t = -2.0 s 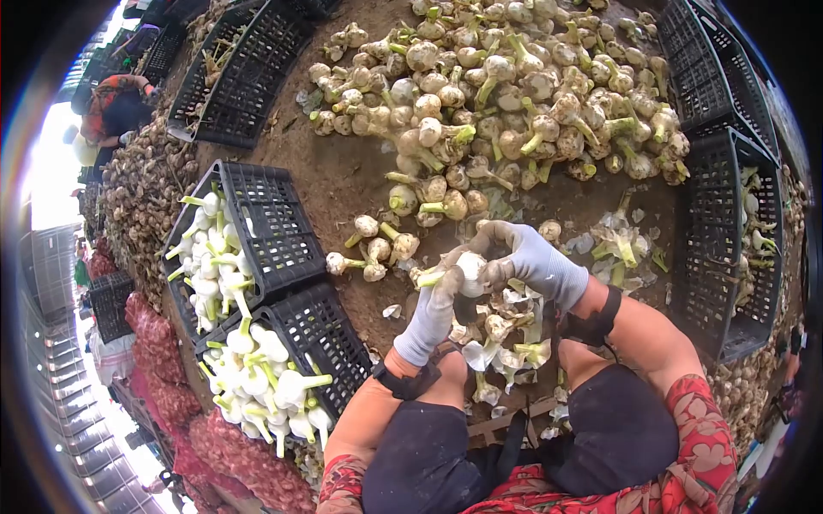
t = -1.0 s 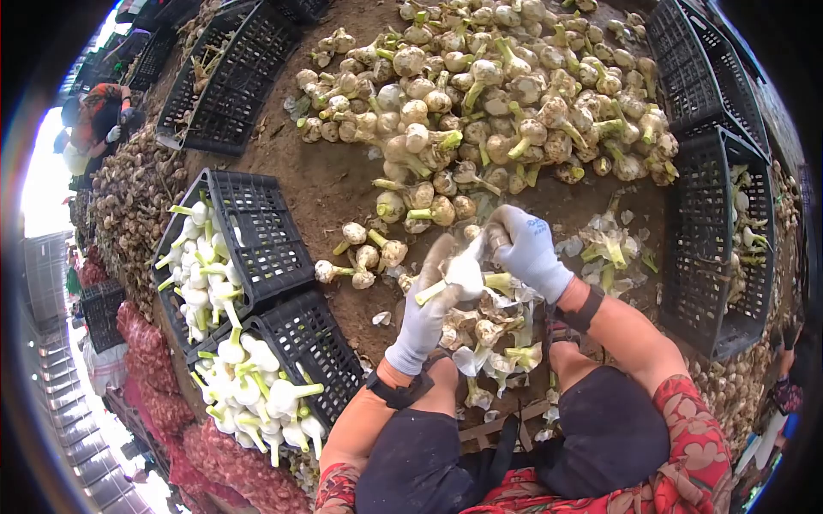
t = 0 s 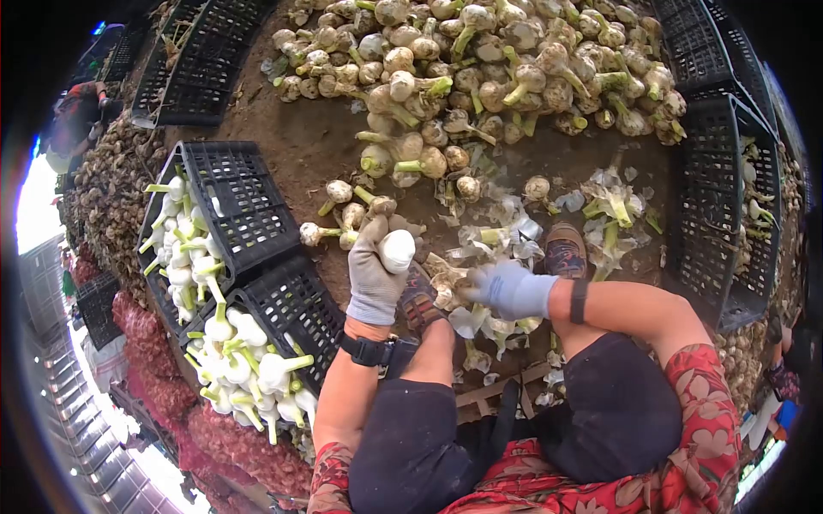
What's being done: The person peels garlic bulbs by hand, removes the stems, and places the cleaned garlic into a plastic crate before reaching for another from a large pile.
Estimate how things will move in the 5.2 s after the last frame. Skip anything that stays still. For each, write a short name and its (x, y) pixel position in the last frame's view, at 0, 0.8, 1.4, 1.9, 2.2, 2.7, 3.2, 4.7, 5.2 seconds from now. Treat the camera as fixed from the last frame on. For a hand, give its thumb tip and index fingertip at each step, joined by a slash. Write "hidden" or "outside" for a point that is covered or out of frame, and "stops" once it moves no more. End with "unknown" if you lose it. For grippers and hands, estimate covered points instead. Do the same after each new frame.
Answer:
garlic bulb with green stem: (396, 251) (423, 265) (448, 277) (445, 277) (449, 281) (437, 273) (425, 266) (430, 278) (440, 281)
garlic bulb with green stem: hidden (448, 229) (455, 228) (451, 227) (457, 228) (448, 227) (432, 218) (453, 230) (452, 237)
left hand: (376, 224)/(387, 211) (472, 246)/(446, 206) (468, 244)/(454, 214) (460, 241)/(451, 214) (460, 236)/(454, 212) (473, 242)/(440, 210) (388, 198)/(443, 197) (426, 230)/(451, 210) (451, 240)/(450, 201)
right hand: (497, 297)/(472, 286) (461, 223)/(462, 199) (481, 222)/(463, 204) (478, 213)/(464, 216) (495, 212)/(479, 196) (475, 219)/(466, 203) (470, 214)/(460, 213) (481, 241)/(484, 220) (488, 178)/(498, 172)

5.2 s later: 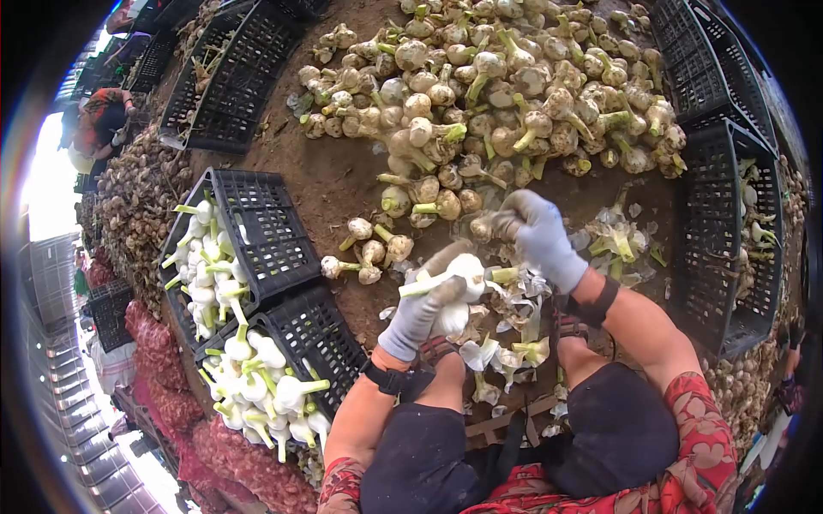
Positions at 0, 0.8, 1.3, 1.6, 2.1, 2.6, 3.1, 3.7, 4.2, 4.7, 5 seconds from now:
garlic bulb with green stem: (451, 316) (453, 316) (460, 316) (447, 309) (440, 300) (438, 309) (251, 281) hidden hidden hidden hidden
garlic bulb with green stem: (463, 276) (464, 273) (471, 274) (456, 274) (450, 269) (441, 273) (223, 267) hidden hidden hidden hidden
garlic bulb with thick green stem: (332, 267) (332, 267) (332, 267) (332, 267) (332, 267) (332, 267) (332, 267) (336, 267) (340, 267) (468, 258) (468, 254)
left hand: (462, 280)/(462, 244) (459, 279)/(463, 252) (466, 278)/(467, 241) (426, 257)/(460, 253) (437, 265)/(440, 254) (418, 265)/(441, 253) (214, 267)/(222, 255) (335, 251)/(332, 237) (358, 271)/(345, 260) (496, 276)/(466, 235) (483, 264)/(465, 235)
right hand: (498, 222)/(507, 216) (488, 256)/(481, 257) (495, 242)/(488, 238) (497, 238)/(486, 231) (462, 276)/(472, 253) (485, 246)/(482, 229) (509, 359)/(497, 341) (495, 347)/(483, 335) (485, 308)/(475, 297) (483, 235)/(477, 236) (489, 238)/(479, 235)

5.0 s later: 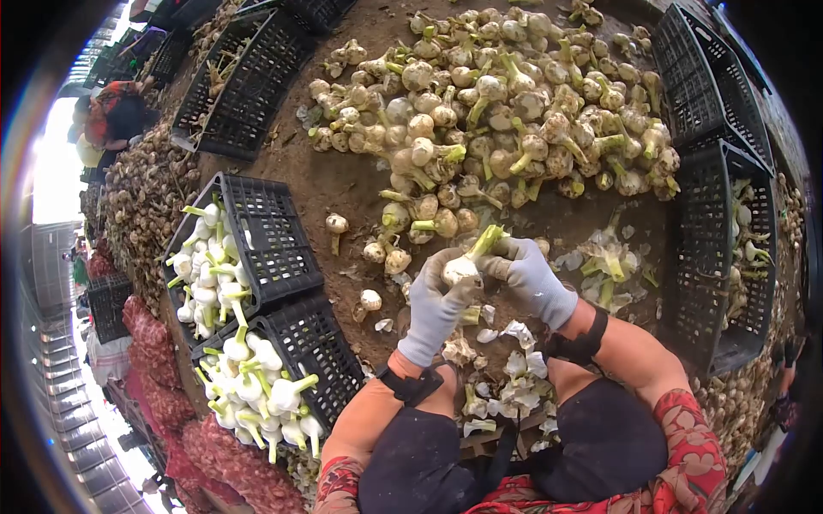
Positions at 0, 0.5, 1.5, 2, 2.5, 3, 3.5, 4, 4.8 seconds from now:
garlic bulb with thick green stem: (460, 270) (459, 271) (452, 266) (456, 267) (463, 272) (462, 273) (435, 268) (446, 267) (425, 261)
left hand: (474, 280)/(459, 252) (468, 287)/(450, 243) (467, 291)/(441, 239) (452, 278)/(451, 246) (443, 273)/(468, 254) (445, 274)/(470, 254) (417, 269)/(446, 258) (440, 275)/(437, 250) (416, 272)/(413, 247)
right hand: (480, 256)/(472, 252) (478, 257)/(465, 259) (475, 288)/(461, 269) (473, 282)/(467, 288) (478, 269)/(472, 282) (480, 271)/(475, 284) (506, 255)/(499, 255) (491, 284)/(497, 263) (537, 292)/(517, 266)

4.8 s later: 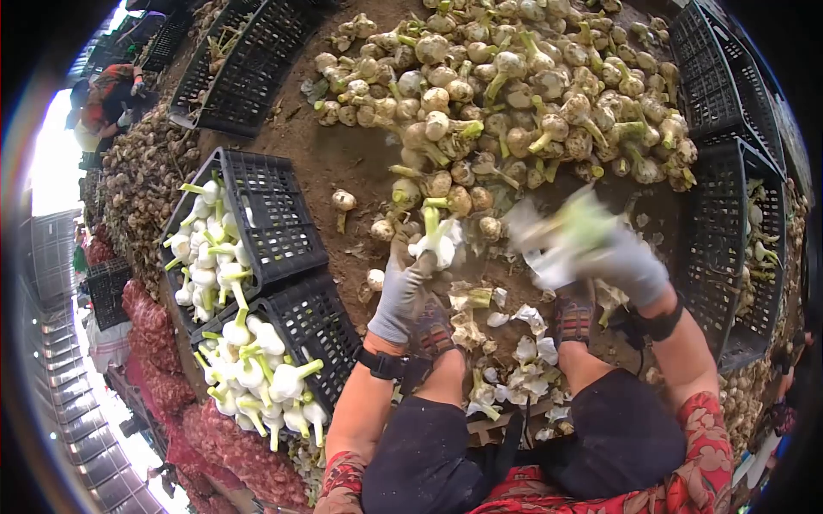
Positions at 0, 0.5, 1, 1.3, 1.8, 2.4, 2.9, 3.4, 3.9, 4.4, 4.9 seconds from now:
garlic bulb with thick green stem: (440, 240) (435, 248) (449, 251) (461, 271) (440, 255) (432, 262) (451, 255) (480, 253) (474, 244) (451, 259) (261, 251)
left hand: (431, 252)/(427, 225) (431, 270)/(428, 221) (449, 276)/(446, 227) (429, 265)/(455, 237) (463, 264)/(440, 221) (448, 272)/(423, 233) (463, 279)/(440, 227) (487, 277)/(471, 225) (476, 252)/(462, 217) (434, 245)/(452, 216) (249, 253)/(263, 220)
right hand: (565, 278)/(543, 248) (509, 289)/(510, 267) (474, 276)/(475, 263) (504, 226)/(502, 211) (472, 308)/(451, 239) (546, 208)/(536, 187) (501, 269)/(495, 247) (503, 248)/(492, 241) (504, 249)/(500, 227) (515, 225)/(513, 215) (488, 294)/(481, 282)

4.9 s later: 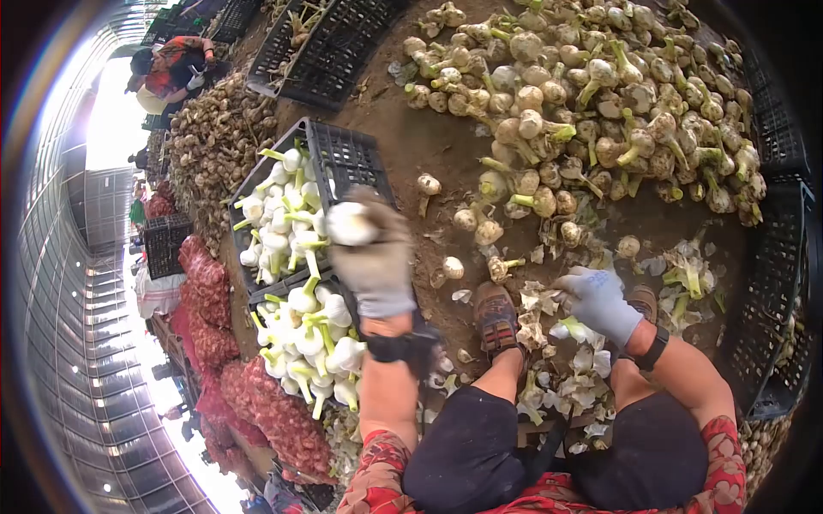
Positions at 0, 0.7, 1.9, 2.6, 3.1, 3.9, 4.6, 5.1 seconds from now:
small garlic bulb with stem: (453, 267) (461, 248) (575, 256) (559, 252) (551, 247) (579, 287) (611, 240) (583, 250)
left hand: (335, 224)/(354, 193) (471, 248)/(453, 236) (588, 277)/(578, 235) (562, 259)/(564, 233) (541, 232)/(549, 217) (565, 287)/(576, 269) (600, 294)/(589, 224) (584, 278)/(589, 269)
right hand: (562, 299)/(557, 286) (567, 300)/(569, 291) (589, 237)/(585, 239) (593, 243)/(580, 236) (572, 271)/(558, 255) (648, 227)/(639, 213) (600, 340)/(579, 322) (738, 266)/(722, 225)

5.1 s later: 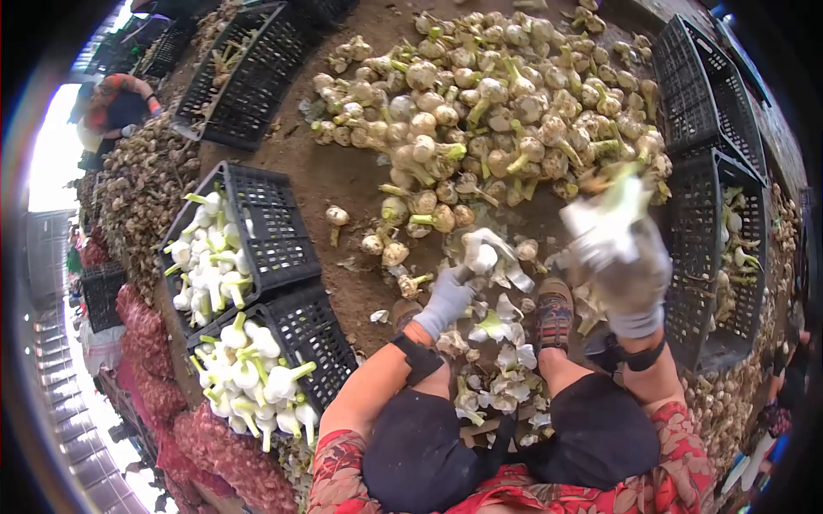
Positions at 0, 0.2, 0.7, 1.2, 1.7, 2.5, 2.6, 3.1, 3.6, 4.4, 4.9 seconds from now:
small garlic bulb with stem: (481, 256) (425, 251) (389, 288) (198, 310) (208, 288) (581, 368) (782, 390) hidden hidden hidden hidden
brownish garlic bulb with green stem: (395, 253) (395, 253) (395, 253) (395, 253) (395, 253) hidden hidden hidden hidden (417, 250) (458, 254)
left hand: (487, 281)/(491, 272) (435, 275)/(439, 266) (402, 322)/(400, 309) (213, 296)/(197, 296) (221, 298)/(214, 293) outside/(503, 364) unknown
right hand: (615, 237)/(592, 205) (567, 253)/(563, 211) (440, 266)/(435, 257) (558, 285)/(556, 279) (578, 331)/(577, 325) (590, 420)/(593, 409) (596, 424)/(597, 412) (603, 442)/(606, 431) (619, 338)/(617, 327) (481, 255)/(475, 253) (466, 233)/(462, 237)

